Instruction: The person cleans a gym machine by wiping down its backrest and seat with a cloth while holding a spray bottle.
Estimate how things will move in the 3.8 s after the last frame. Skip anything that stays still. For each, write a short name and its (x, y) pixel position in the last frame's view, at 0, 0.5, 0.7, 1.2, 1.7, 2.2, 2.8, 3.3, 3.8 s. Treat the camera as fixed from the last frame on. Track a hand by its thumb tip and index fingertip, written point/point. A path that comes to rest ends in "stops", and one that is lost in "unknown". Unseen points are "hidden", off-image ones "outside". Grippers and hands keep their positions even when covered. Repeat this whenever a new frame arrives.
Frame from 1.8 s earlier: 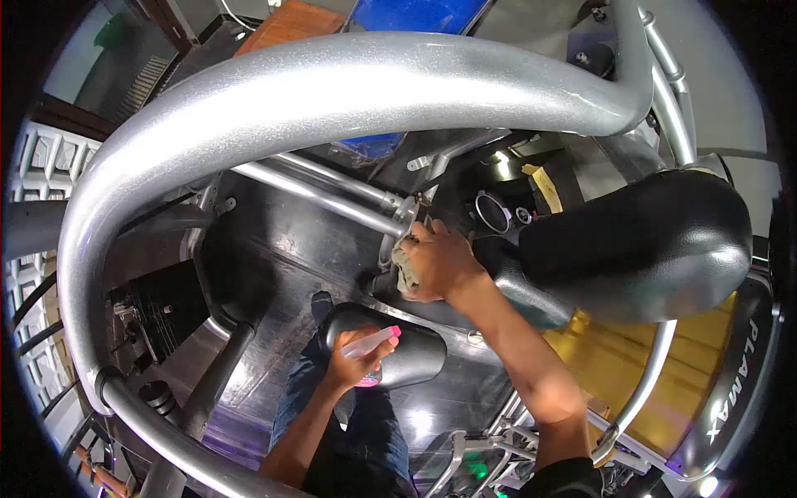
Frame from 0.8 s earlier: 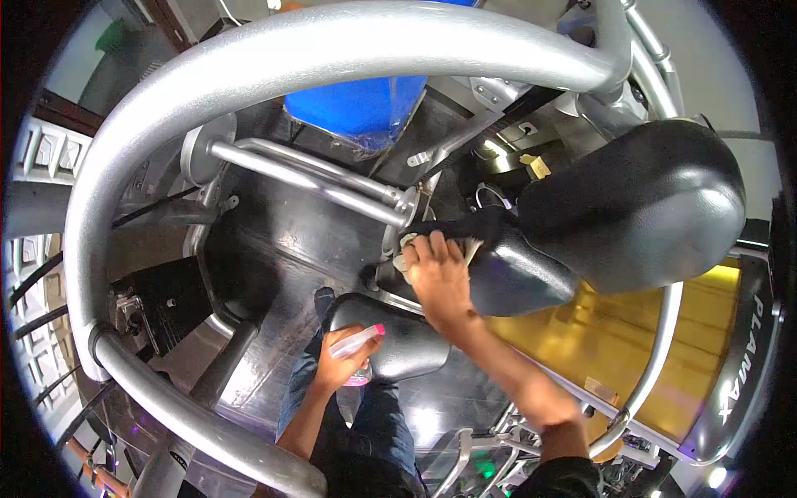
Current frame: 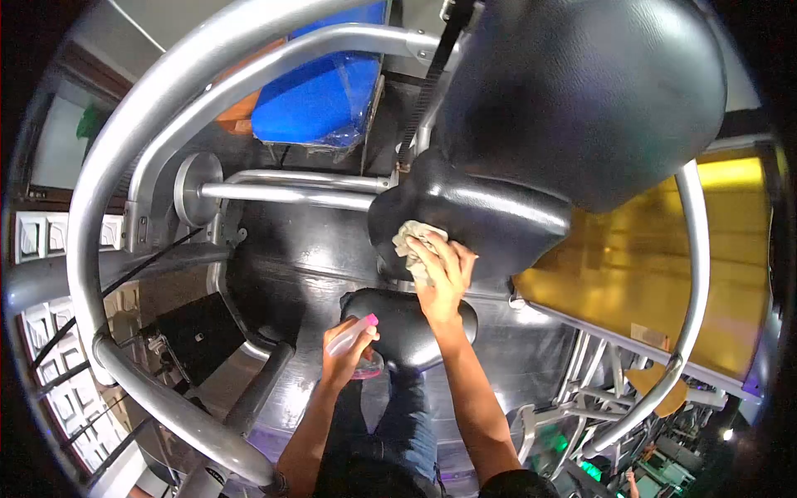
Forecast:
beige cleaning cloth: (418, 245) (440, 263) (449, 254) (463, 265) (443, 275) (466, 266) (514, 261) (512, 272) (519, 271)
clear spray bottle with pink nozzle: (360, 347) (369, 346) (373, 342) (397, 308) (433, 264) (447, 257) (442, 255) (446, 254) (480, 269)
left hand: (373, 324)/(375, 327) (379, 328)/(383, 330) (384, 324)/(387, 326) (405, 292)/(405, 292) (463, 250)/(451, 254) (473, 242)/(459, 252) (457, 240)/(452, 248) (463, 235)/(450, 250) (510, 244)/(493, 243)
right hand: (416, 261)/(411, 239) (441, 276)/(439, 256) (447, 265)/(450, 246) (460, 277)/(464, 259) (441, 284)/(439, 269) (459, 277)/(470, 260) (503, 266)/(525, 253) (504, 272)/(522, 264) (507, 272)/(532, 264)

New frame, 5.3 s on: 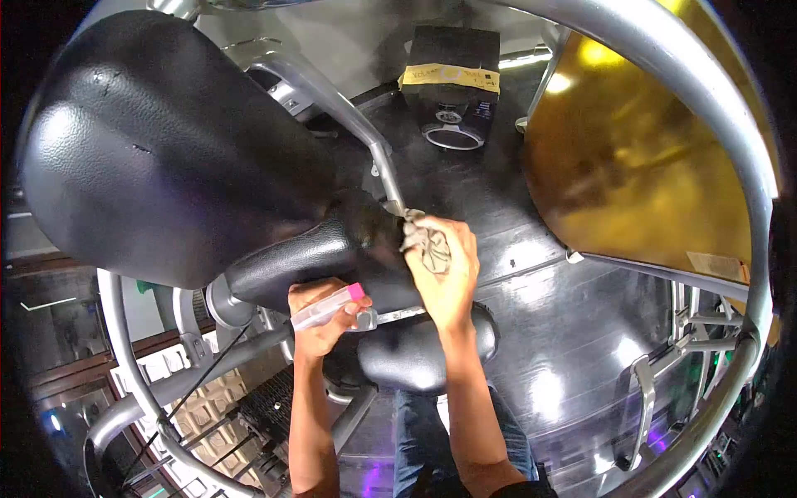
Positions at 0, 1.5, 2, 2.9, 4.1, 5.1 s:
beige cleaning cloth: (427, 243) (451, 297) (432, 303) (369, 309) (343, 318) (341, 327)
clear spray bottle with pink nozzle: (339, 310) (378, 361) (345, 384) (327, 391) (313, 388) (308, 386)
left hand: (358, 300)/(362, 300) (384, 346)/(389, 340) (347, 372)/(358, 373) (328, 380)/(342, 382) (315, 378)/(328, 378) (310, 374)/(322, 377)
right hand: (416, 245)/(425, 221) (443, 295)/(464, 278) (429, 293)/(446, 279) (356, 309)/(361, 300) (337, 312)/(330, 309) (344, 329)/(331, 322)

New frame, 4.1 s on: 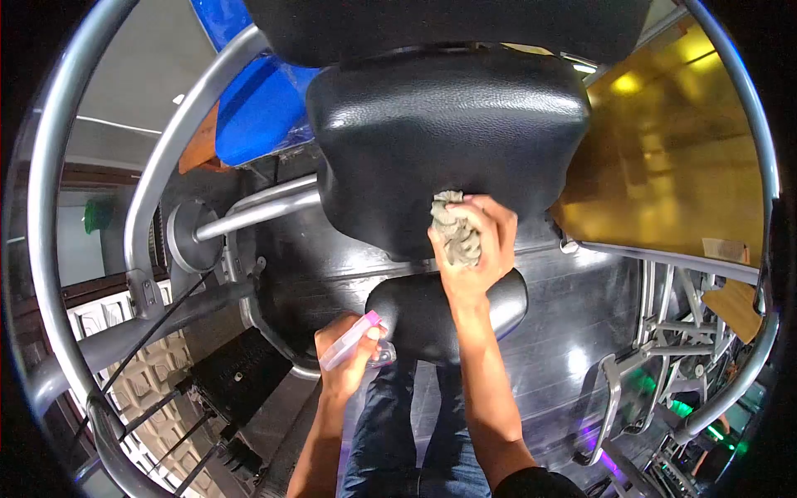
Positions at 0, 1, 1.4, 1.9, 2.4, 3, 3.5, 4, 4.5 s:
beige cleaning cloth: (455, 228) (400, 258) (357, 235) (337, 244) (333, 277) (343, 175) (361, 176) (356, 232) (400, 260)
clear spray bottle with pink nozzle: (360, 345) (347, 343) (347, 347) (343, 345) (331, 342) (332, 344) (328, 343) (336, 347) (365, 335)
left hand: (372, 326)/(378, 330) (358, 322)/(367, 329) (362, 326)/(366, 330) (357, 324)/(360, 329) (341, 325)/(345, 327) (341, 321)/(347, 326) (338, 322)/(343, 324) (348, 328)/(353, 333) (373, 317)/(379, 317)
right hand: (433, 224)/(450, 207) (397, 263)/(394, 246) (353, 235)/(343, 218) (333, 241)/(322, 217) (329, 285)/(324, 254) (327, 220)/(319, 205) (353, 235)/(349, 223) (361, 263)/(361, 256) (406, 273)/(401, 252)

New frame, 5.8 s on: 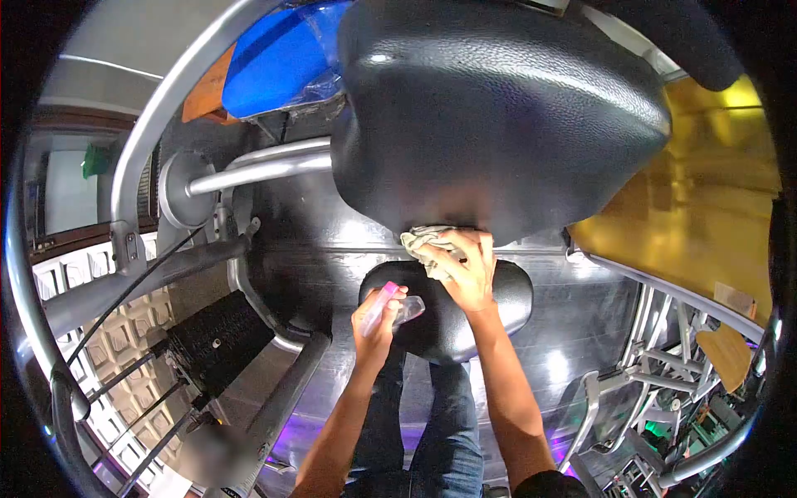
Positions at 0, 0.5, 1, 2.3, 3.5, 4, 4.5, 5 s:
beige cleaning cloth: (430, 247) (506, 232) (513, 241) (536, 245) (566, 224) (512, 250) (525, 250) (521, 244)
clear spray bottle with pink nozzle: (390, 308) (400, 309) (409, 305) (470, 250) (469, 249) (471, 252) (457, 287) (442, 299)
left hand: (394, 296)/(401, 293) (402, 296)/(410, 287) (408, 295)/(415, 286) (500, 258)/(485, 251) (497, 260)/(488, 250) (501, 255)/(487, 251) (477, 264)/(466, 267) (458, 285)/(451, 287)
right hand: (428, 260)/(420, 244) (497, 230)/(511, 214) (515, 242)/(522, 225) (541, 238)/(559, 225) (590, 202)/(568, 187) (519, 228)/(526, 216) (523, 237)/(529, 225) (507, 239)/(538, 238)

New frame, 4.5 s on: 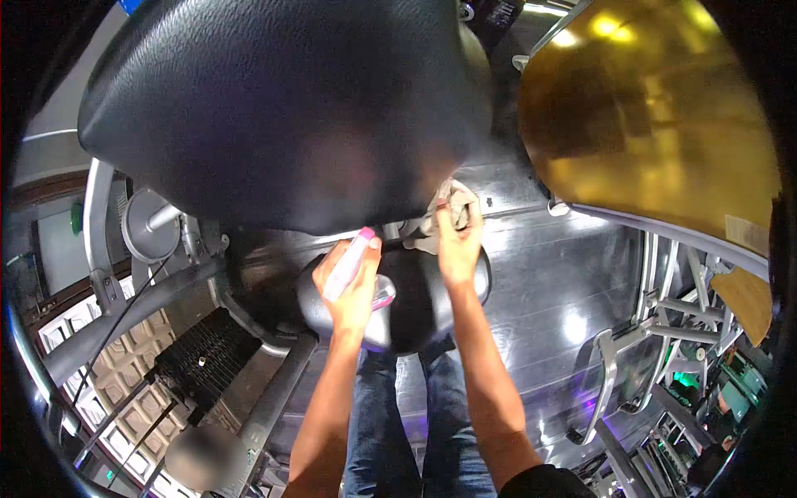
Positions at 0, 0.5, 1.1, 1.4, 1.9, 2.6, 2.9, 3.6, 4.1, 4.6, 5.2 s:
beige cleaning cloth: (446, 214) (419, 209) (397, 213) (396, 217) (354, 235) (320, 242) (299, 239) (313, 247) (255, 239) (311, 229) (318, 209)
clear spray bottle with pink nozzle: (359, 274) (352, 288) (319, 304) (313, 305) (310, 307) (327, 307) (328, 313) (317, 320) (315, 319) (318, 325) (327, 323)
left hand: (376, 243)/(370, 248) (367, 270)/(361, 273) (325, 290)/(327, 289) (320, 292)/(326, 288) (321, 297)/(327, 293) (339, 299)/(339, 292) (338, 301)/(336, 293) (328, 305)/(324, 301) (335, 306)/(326, 306) (328, 308)/(319, 304) (336, 309)/(323, 301)
right hand: (439, 199)/(446, 183) (403, 206)/(437, 196) (379, 205)/(415, 201) (389, 217)/(407, 207) (350, 239)/(352, 227) (323, 241)/(312, 223) (303, 242)/(287, 227) (315, 249)/(307, 232) (264, 274)/(257, 265) (300, 234)/(288, 215) (312, 226)/(300, 207)

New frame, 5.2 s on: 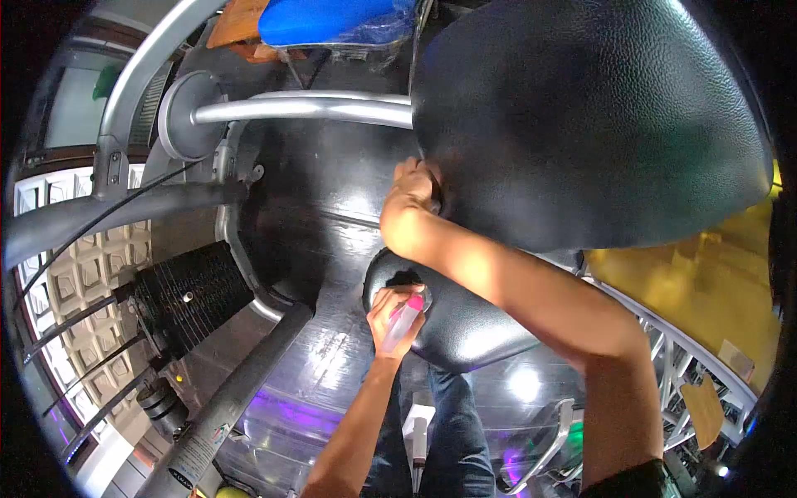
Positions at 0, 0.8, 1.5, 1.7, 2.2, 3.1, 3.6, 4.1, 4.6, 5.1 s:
beige cleaning cloth: (435, 195) (410, 246) (427, 227) (473, 241) (446, 232) (534, 247) (528, 255) (525, 252) (574, 244) (546, 245)
clear spray bottle with pink nozzle: (405, 319) (400, 313) (426, 315) (423, 314) (420, 313) (410, 270) (404, 272) (411, 276) (459, 322) (459, 316)
left hand: (417, 307)/(413, 295) (410, 303)/(410, 297) (429, 287)/(435, 307) (426, 286)/(430, 305) (426, 276)/(426, 297) (421, 273)/(419, 291) (403, 268)/(407, 287) (408, 267)/(417, 291) (467, 289)/(465, 317) (468, 277)/(464, 305)
right hand: (423, 209)/(411, 182) (435, 264)/(410, 245) (449, 254)/(432, 237) (495, 257)/(485, 235) (458, 248)/(445, 235) (523, 238)/(540, 246) (539, 248)/(536, 253) (531, 244)/(533, 247) (585, 232)/(591, 215) (557, 229)/(552, 220)

